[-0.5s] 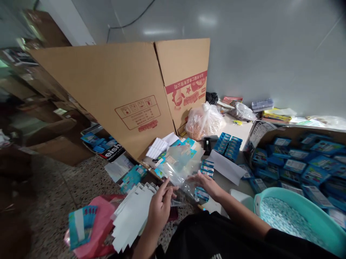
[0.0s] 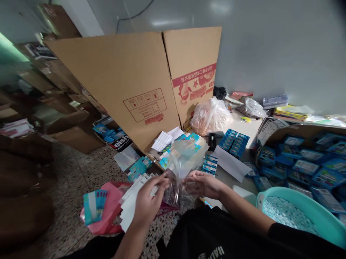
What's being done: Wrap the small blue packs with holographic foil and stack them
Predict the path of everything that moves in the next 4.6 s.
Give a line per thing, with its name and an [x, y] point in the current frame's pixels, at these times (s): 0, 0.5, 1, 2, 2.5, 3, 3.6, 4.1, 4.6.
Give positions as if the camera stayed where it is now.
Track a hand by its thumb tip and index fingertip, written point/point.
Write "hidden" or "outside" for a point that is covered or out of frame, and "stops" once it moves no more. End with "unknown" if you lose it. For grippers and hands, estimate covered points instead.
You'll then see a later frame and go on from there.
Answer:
clear plastic sleeve: [177, 187] [164, 185] [167, 185] [161, 194] [147, 185] [172, 170] [148, 194] [156, 209] [163, 200]
left hand: [165, 184]/[163, 176] [153, 183]/[151, 185] [160, 192]/[158, 184] [148, 234]/[167, 211] [145, 193]/[140, 185] [167, 185]/[168, 181] [159, 193]/[158, 189] [155, 201]/[154, 199] [160, 197]/[159, 195]
right hand: [194, 177]/[192, 178] [200, 168]/[185, 168] [195, 165]/[194, 174] [194, 159]/[186, 153] [183, 167]/[176, 160] [189, 171]/[184, 173] [221, 158]/[218, 160] [216, 163]/[218, 168] [222, 165]/[222, 172]

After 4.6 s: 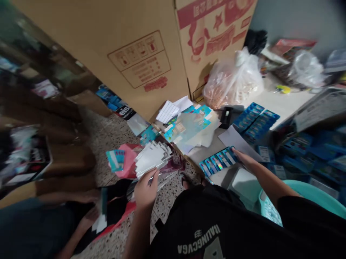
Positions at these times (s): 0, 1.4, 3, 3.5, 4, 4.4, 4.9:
clear plastic sleeve: [159, 176] [158, 173] [182, 159] [199, 163] [201, 144] [186, 152] [187, 148]
folded card of small blue packs: [218, 162] [208, 183] hidden hidden [239, 209] [232, 209] [241, 216]
left hand: [156, 174]/[156, 171] [156, 170]/[157, 165] [171, 164]/[179, 160] [199, 177]/[210, 172] [209, 153]/[208, 154] [204, 156]/[206, 153] [204, 167]/[216, 164]
right hand: [230, 148]/[227, 153] [238, 185]/[230, 185] unknown

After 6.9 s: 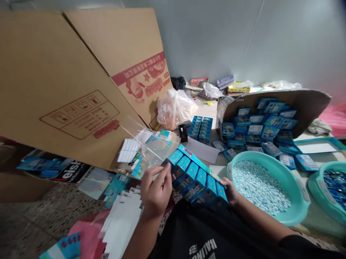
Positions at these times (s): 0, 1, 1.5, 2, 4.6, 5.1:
clear plastic sleeve: [151, 147] [155, 148] [163, 154] [171, 157] [180, 159] [180, 162]
folded card of small blue packs: [195, 181] [182, 179] [181, 184] [192, 188] [195, 189] [194, 194]
left hand: [166, 172]/[170, 164] [159, 158]/[150, 152] [172, 173]/[166, 166] [183, 177]/[174, 172] [179, 173]/[177, 172] [181, 176]/[181, 178]
right hand: [219, 182]/[200, 181] [202, 190]/[189, 175] [187, 175]/[185, 177] [197, 181]/[196, 185] [189, 166]/[189, 166] [192, 168]/[189, 169]

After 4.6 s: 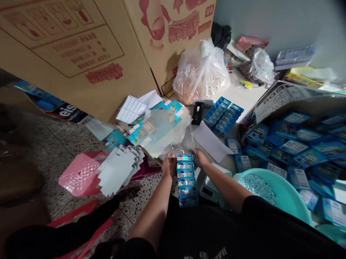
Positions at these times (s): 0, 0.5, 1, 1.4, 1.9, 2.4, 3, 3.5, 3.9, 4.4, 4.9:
clear plastic sleeve: [183, 142] [181, 146] [183, 148] [181, 148] [179, 149] [182, 149] [182, 149] [183, 151] [186, 161] [185, 167] [185, 169]
folded card of small blue packs: [187, 180] [184, 184] [184, 184] [185, 184] [184, 185] [186, 183] [186, 184] [190, 183] [187, 185] [183, 176] [184, 169]
left hand: [177, 157]/[175, 154] [177, 160]/[177, 162] [175, 161]/[174, 158] [174, 164]/[174, 164] [172, 164]/[172, 166] [172, 163]/[174, 160] [175, 172]/[176, 169] [177, 169]/[177, 162] [176, 172]/[177, 168] [173, 175]/[175, 171] unknown
right hand: [190, 155]/[190, 155] [192, 158]/[188, 157] [193, 163]/[190, 159] [193, 160]/[191, 157] [190, 159]/[192, 160] [194, 157]/[190, 157] [198, 168]/[195, 168] [190, 165]/[195, 158] [194, 174]/[193, 174] [189, 191]/[188, 180] [178, 195]/[185, 179]

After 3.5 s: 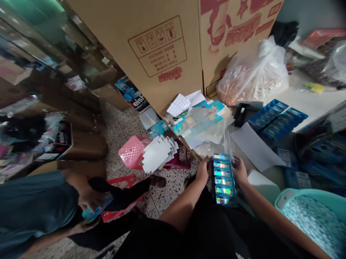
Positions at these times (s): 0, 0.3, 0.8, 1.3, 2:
clear plastic sleeve: [220, 147] [222, 158] [221, 163] [220, 164] [223, 158]
folded card of small blue packs: [224, 180] [220, 180] [217, 171] [219, 165] [224, 157]
left hand: [212, 163]/[211, 157] [210, 165]/[211, 163] [208, 167]/[210, 165] unknown
right hand: [227, 162]/[232, 157] [230, 172]/[228, 172] [223, 186]/[223, 176] [211, 187]/[220, 175] [217, 178]/[219, 171]

